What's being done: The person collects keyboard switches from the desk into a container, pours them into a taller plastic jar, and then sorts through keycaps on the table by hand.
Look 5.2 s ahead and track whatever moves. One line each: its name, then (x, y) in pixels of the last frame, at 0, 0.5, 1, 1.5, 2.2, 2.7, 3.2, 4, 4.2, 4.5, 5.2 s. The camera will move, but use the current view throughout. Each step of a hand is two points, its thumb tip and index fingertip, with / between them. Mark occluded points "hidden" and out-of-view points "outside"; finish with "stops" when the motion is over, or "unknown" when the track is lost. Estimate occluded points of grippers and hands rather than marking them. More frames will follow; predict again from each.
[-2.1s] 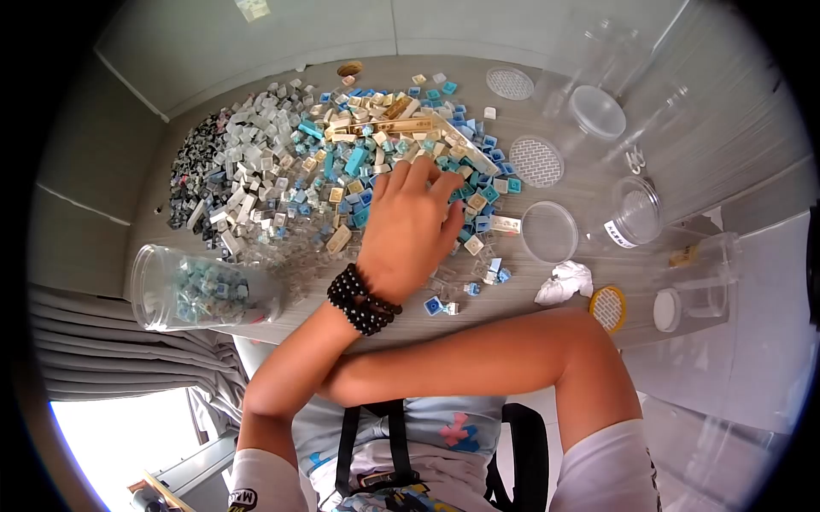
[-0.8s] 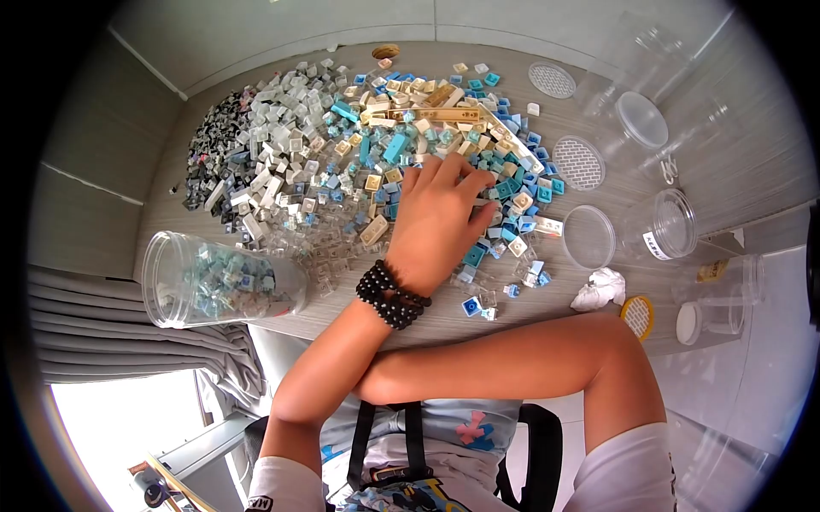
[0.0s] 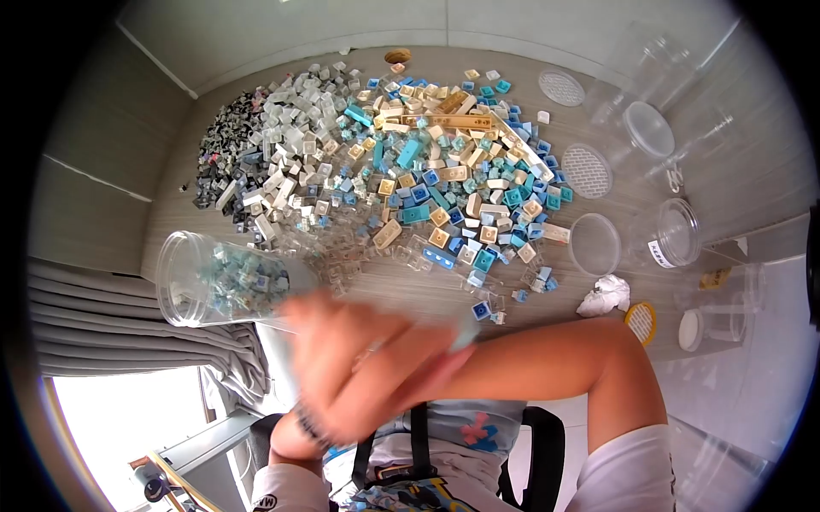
pale teal keyboard switch: (466, 332) (155, 274) hidden hidden hidden hidden hidden hidden hidden hidden hidden
pale teal keyboard switch: hidden hidden hidden hidden hidden (406, 342) (173, 299) hidden hidden hidden hidden
left hand: (444, 340)/(444, 321) (157, 282)/(129, 273) (169, 280)/(140, 271) (465, 193)/(457, 181) (472, 192)/(473, 180) (369, 343)/(366, 313) (181, 301)/(156, 293) (456, 207)/(452, 182) (459, 205)/(454, 184) (460, 200)/(455, 185) (152, 289)/(136, 278)
right hand: (364, 391)/(368, 390) (384, 389)/(382, 384) (377, 386)/(378, 381) (389, 389)/(379, 383) (384, 391)/(374, 384) (383, 390)/(379, 382) (379, 386)/(378, 381) (388, 390)/(372, 385) (380, 390)/(368, 384) stops

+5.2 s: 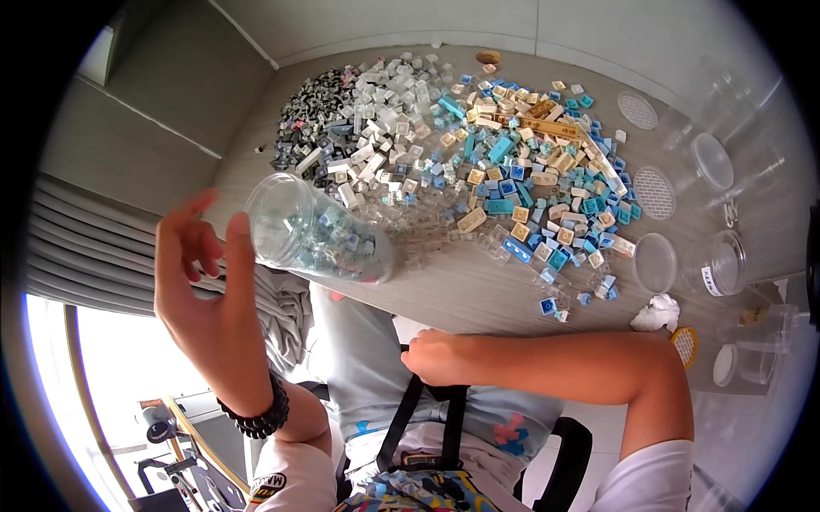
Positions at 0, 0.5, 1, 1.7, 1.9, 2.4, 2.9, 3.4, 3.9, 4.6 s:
pale teal keyboard switch: hidden hidden hidden hidden hidden hidden (552, 201) (263, 230) hidden hidden
left hand: (241, 221)/(224, 208) (520, 214)/(523, 200) (539, 209)/(539, 195) (241, 231)/(224, 213) (198, 216)/(178, 201) (545, 193)/(543, 181) (547, 207)/(548, 193) (274, 237)/(243, 229) (225, 224)/(209, 219) (566, 205)/(574, 178)
right hand: (430, 370)/(429, 366) (415, 376)/(409, 366) (399, 351)/(401, 359) (430, 372)/(429, 364) (426, 372)/(425, 365) (409, 368)/(403, 361) (427, 375)/(423, 366) (425, 372)/(425, 362) (425, 372)/(424, 364) (417, 370)/(410, 354)

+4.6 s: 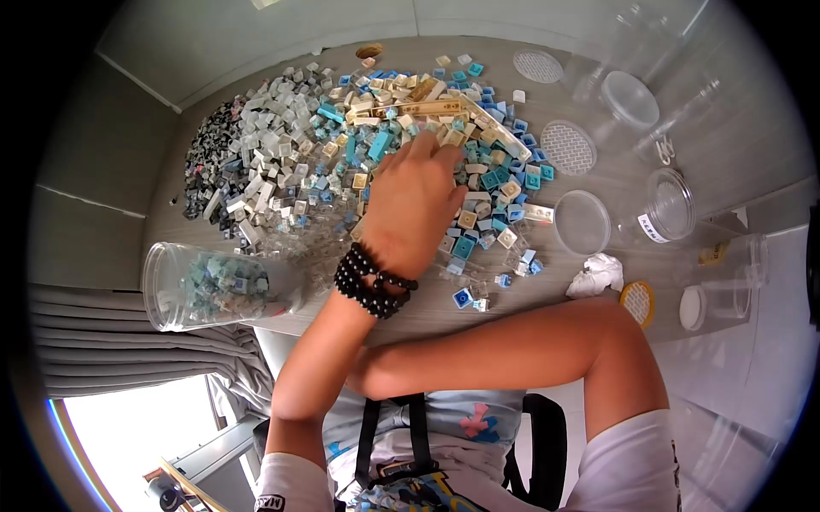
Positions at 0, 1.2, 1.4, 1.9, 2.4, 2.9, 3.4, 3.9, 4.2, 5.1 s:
pale teal keyboard switch: hidden hidden hidden (459, 178) (337, 297) hidden hidden hidden hidden hidden
left hand: (458, 186)/(460, 155) (455, 184)/(445, 157) (457, 187)/(447, 158) (453, 187)/(451, 169) (329, 325)/(287, 289) (144, 310)/(129, 305) (423, 190)/(426, 173) (440, 177)/(437, 170) (433, 193)/(430, 182) (137, 303)/(122, 300)
right hand: (372, 380)/(362, 367) (380, 383)/(365, 372) (380, 382)/(365, 370) (370, 383)/(361, 379) (378, 386)/(372, 380) (374, 381)/(374, 376) (379, 386)/(370, 380) (383, 385)/(370, 377) stops

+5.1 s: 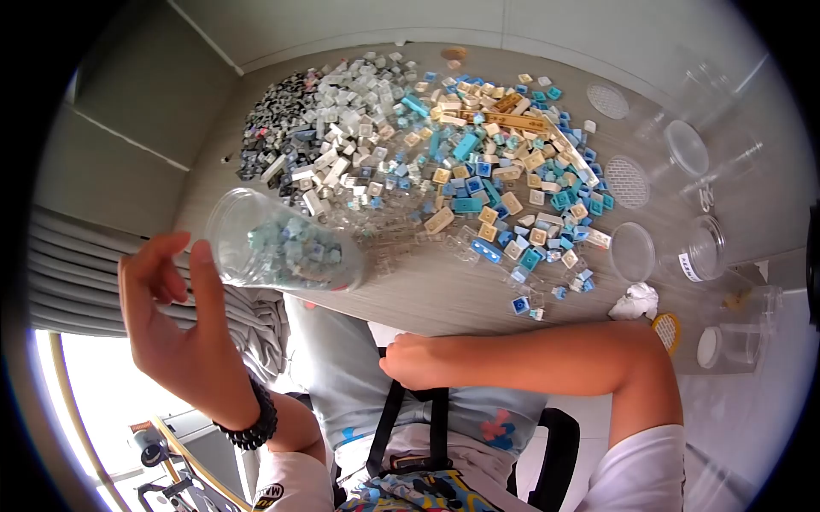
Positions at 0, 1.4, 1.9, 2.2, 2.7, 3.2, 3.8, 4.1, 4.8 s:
pale teal keyboard switch: hidden hidden hidden (543, 192) (380, 339) hidden hidden hidden hidden
left hand: (201, 248)/(183, 241) (543, 199)/(543, 176) (544, 199)/(539, 180) (541, 199)/(538, 182) (367, 335)/(332, 322) (257, 308)/(245, 306) (571, 189)/(563, 172) (561, 184)/(556, 168) (197, 250)/(179, 231)
right hand: (409, 375)/(411, 370) (424, 379)/(407, 368) (425, 382)/(404, 365) (422, 376)/(406, 366) (412, 377)/(406, 369) (404, 375)/(400, 366) (391, 374)/(382, 362) (385, 372)/(376, 349) (410, 374)/(409, 368)

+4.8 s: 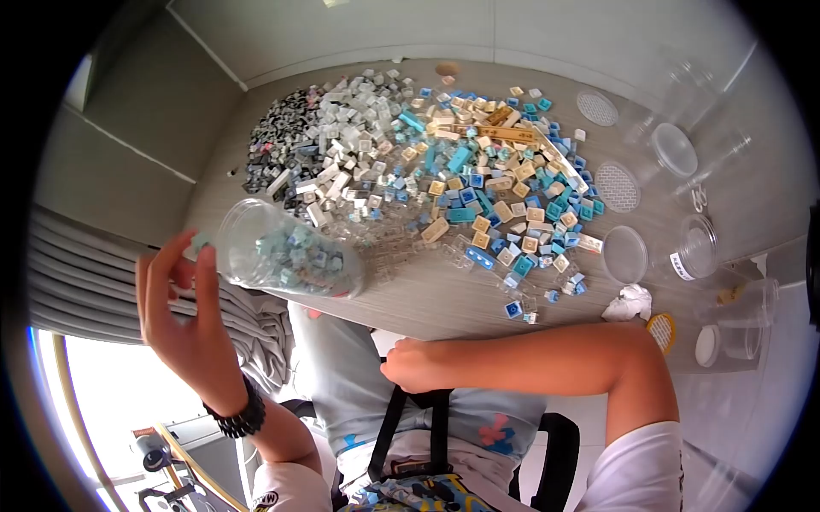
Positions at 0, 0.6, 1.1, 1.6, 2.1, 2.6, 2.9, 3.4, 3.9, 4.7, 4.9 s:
pale teal keyboard switch: hidden hidden hidden hidden hidden (544, 202) (215, 250) hidden hidden hidden hidden
pale teal keyboard switch: hidden hidden hidden hidden hidden hidden hidden hidden hidden (498, 154) (498, 176)
left hand: (210, 253)/(194, 235) (470, 232)/(508, 219) (539, 178)/(542, 163) (532, 186)/(533, 173) (535, 189)/(536, 174) (527, 214)/(535, 192) (224, 261)/(197, 255) (299, 256)/(286, 252) (495, 156)/(488, 142) (502, 161)/(495, 149) (490, 191)/(481, 175)

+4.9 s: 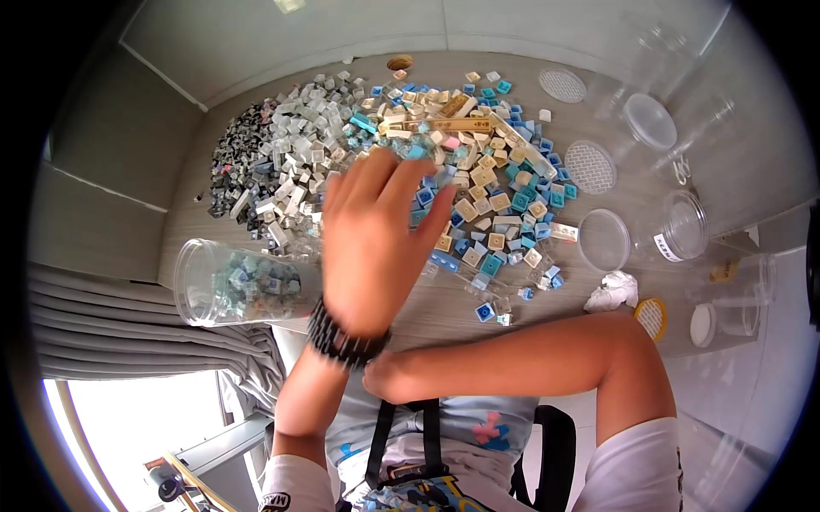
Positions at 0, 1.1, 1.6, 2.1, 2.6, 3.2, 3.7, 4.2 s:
pale teal keyboard switch: hidden hidden hidden (357, 292) (188, 295) hidden hidden hidden
left hand: (437, 194)/(424, 178) (462, 154)/(457, 142) (463, 159)/(454, 147) (348, 310)/(320, 286) (185, 309)/(172, 298) (478, 155)/(494, 146) (488, 156)/(496, 134) (476, 156)/(477, 132)

